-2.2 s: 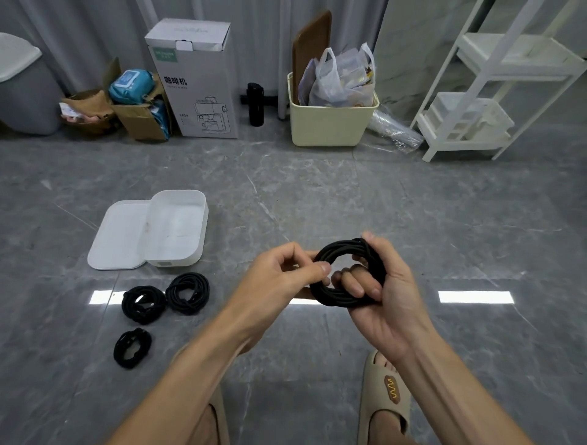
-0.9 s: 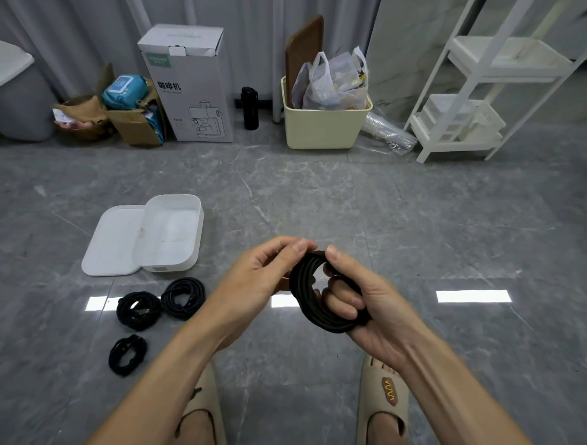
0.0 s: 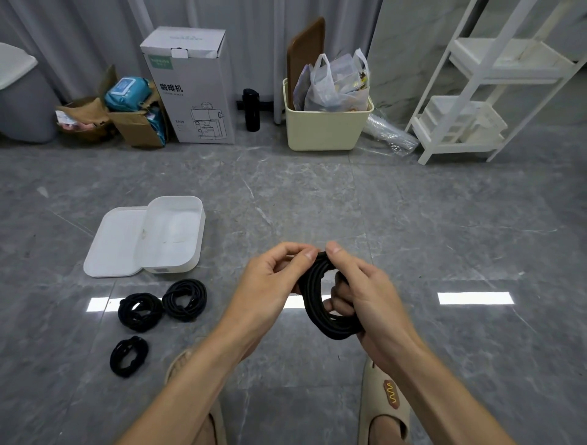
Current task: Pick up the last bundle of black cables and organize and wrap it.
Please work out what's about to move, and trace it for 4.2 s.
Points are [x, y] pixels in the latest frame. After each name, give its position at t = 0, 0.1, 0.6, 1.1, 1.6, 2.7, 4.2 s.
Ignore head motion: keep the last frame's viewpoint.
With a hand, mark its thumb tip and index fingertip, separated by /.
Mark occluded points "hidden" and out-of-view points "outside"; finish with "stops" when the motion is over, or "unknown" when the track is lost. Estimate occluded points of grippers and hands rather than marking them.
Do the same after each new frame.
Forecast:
coiled black cable with plug: [332, 295] [336, 295] [339, 296] [335, 299] [339, 299] [344, 288] [332, 289]
left hand: [311, 251]/[324, 254] [314, 258]/[329, 252] [313, 272]/[323, 259] [311, 273]/[318, 262] [313, 270]/[314, 262] [321, 266]/[312, 252] [294, 247]/[296, 242]
right hand: [328, 245]/[309, 263] [332, 246]/[318, 265] [332, 248]/[329, 263] [318, 255]/[320, 265] [332, 255]/[319, 261] [335, 247]/[328, 250] [327, 249]/[320, 249]

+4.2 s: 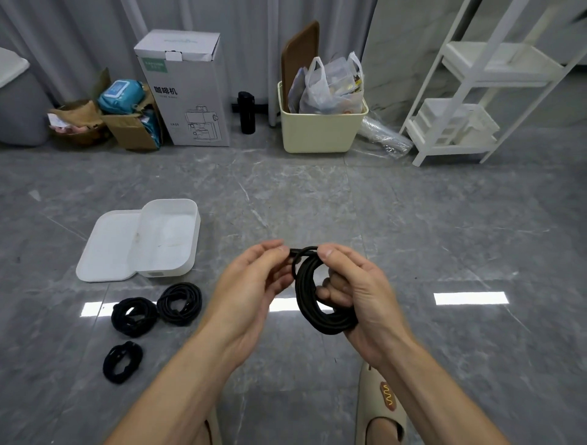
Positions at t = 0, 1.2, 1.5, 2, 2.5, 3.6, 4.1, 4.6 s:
coiled black cable with plug: [326, 292] [319, 296] [325, 296] [323, 298] [319, 308] [312, 303] [313, 300] [303, 313]
left hand: [287, 250]/[290, 245] [318, 279]/[323, 264] [334, 286]/[327, 286] [325, 295]/[316, 264] [323, 250]/[337, 290] [289, 256]/[303, 279] [289, 251]/[298, 271] [267, 242]/[285, 256]
right hand: [320, 252]/[313, 252] [339, 248]/[344, 290] [338, 250]/[345, 286] [339, 258]/[344, 290] [342, 279]/[341, 298] [332, 254]/[319, 299] [328, 259]/[327, 305] [311, 261]/[307, 330]

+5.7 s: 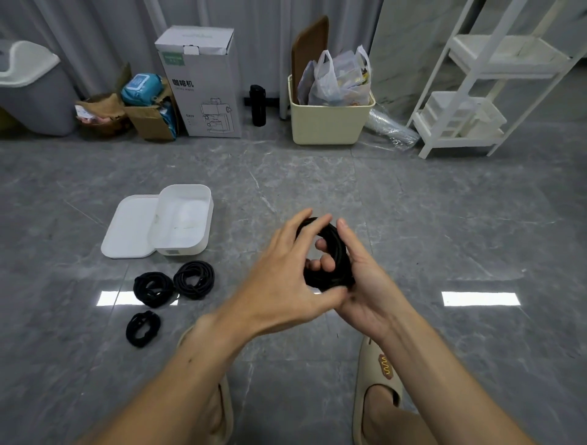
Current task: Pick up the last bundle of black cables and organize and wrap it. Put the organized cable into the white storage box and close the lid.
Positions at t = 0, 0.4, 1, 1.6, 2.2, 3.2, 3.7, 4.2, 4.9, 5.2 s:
coiled black cable with plug: [325, 255] [313, 262] [202, 257] [166, 297] [181, 315] [176, 311] [176, 311] hidden hidden hidden
white storage box: [182, 219] [182, 219] [182, 219] [182, 219] [182, 219] [182, 219] [182, 219] [182, 219] [184, 222] [195, 222]
left hand: [348, 288]/[336, 212] [340, 293]/[325, 219] [235, 268]/[209, 223] [188, 302]/[164, 277] [199, 318]/[180, 298] [171, 239]/[157, 226] [155, 218]/[143, 209] [152, 210]/[139, 203] [157, 224]/[148, 214] [168, 225]/[160, 214]
right hand: [333, 221]/[313, 243] [326, 230]/[286, 249] [221, 249]/[235, 224] [174, 283]/[183, 256] [186, 303]/[195, 281] [182, 237]/[191, 217] [175, 217]/[186, 208] [179, 202]/[190, 203] [180, 223]/[180, 207] [195, 223]/[193, 208]

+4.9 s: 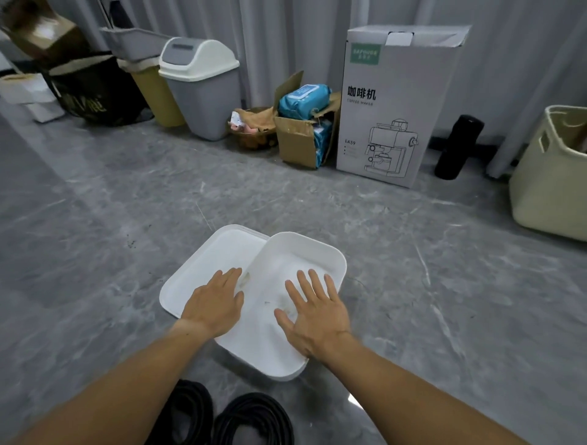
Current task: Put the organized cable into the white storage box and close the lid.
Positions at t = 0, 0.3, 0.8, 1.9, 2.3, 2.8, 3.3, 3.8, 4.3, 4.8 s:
white storage box: [282, 303] [299, 312] [400, 342] [499, 387] stops
white box lid: [211, 271] [211, 271] [211, 271] [211, 271] [211, 271] [224, 276] [281, 308] [354, 326] [362, 334] [362, 334]
left hand: [241, 288]/[238, 265] [256, 299]/[253, 272] [355, 322]/[345, 284] [349, 324]/[333, 286] [257, 300]/[240, 275] [255, 307]/[241, 282] [331, 349]/[315, 314] [400, 370]/[395, 341] [325, 365]/[319, 331] [185, 440]/[180, 369]
right hand: [275, 306]/[287, 273] [298, 317]/[306, 282] [413, 357]/[398, 307] [437, 352]/[426, 295] [315, 314]/[321, 294] [295, 313]/[308, 290] [365, 325]/[364, 277] [477, 368]/[468, 307] [387, 363]/[380, 299] [224, 409]/[230, 328]

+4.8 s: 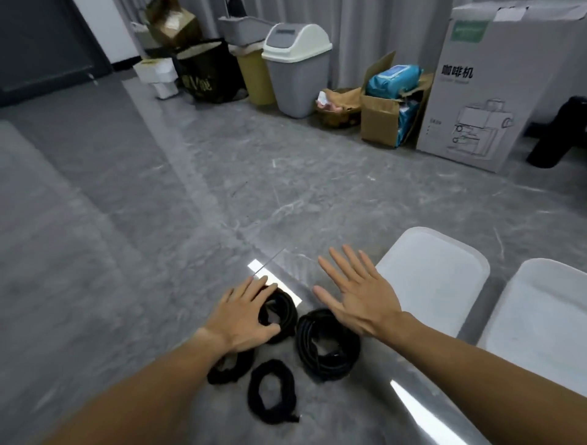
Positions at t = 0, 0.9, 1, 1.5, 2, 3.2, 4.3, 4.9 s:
medium black cable coil: [273, 315] [275, 310] [275, 301] [333, 263] [484, 267] [556, 303] [543, 299] [543, 299]
left hand: [280, 322]/[277, 278] [286, 343]/[291, 288] [290, 331]/[289, 279] [351, 293]/[344, 241] [491, 305]/[499, 244] outside/[563, 286] [356, 315]/[342, 273] [350, 377]/[349, 309]
right hand: [323, 290]/[322, 250] [305, 290]/[308, 253] [312, 290]/[313, 251] [384, 267]/[388, 231] [578, 281]/[583, 245] outside [378, 288]/[381, 250] [363, 311]/[371, 293]

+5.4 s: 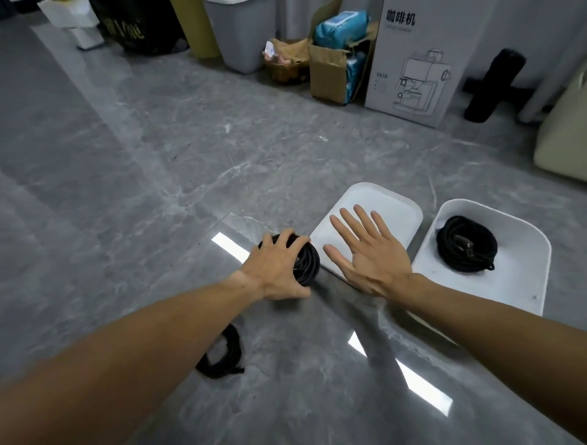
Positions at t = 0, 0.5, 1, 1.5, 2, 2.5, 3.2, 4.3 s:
large black cable coil: [291, 261] [387, 226] [464, 263] [451, 284] [448, 284] [437, 285] stops
small black cable coil: [166, 316] [166, 316] [166, 316] [166, 316] [166, 316] [166, 316] [166, 316] [187, 315]
left hand: [309, 291]/[308, 238] [409, 257]/[412, 201] [493, 300]/[501, 241] [482, 322]/[484, 262] [490, 321]/[493, 266] [480, 291]/[469, 234] [243, 276]/[229, 241] [196, 345]/[203, 293]
right hand: [331, 247]/[334, 211] [453, 228]/[461, 202] [533, 256]/[542, 220] [521, 256]/[528, 224] [517, 259]/[524, 229] [480, 248]/[488, 216] [255, 263]/[265, 225] [201, 288]/[211, 246]

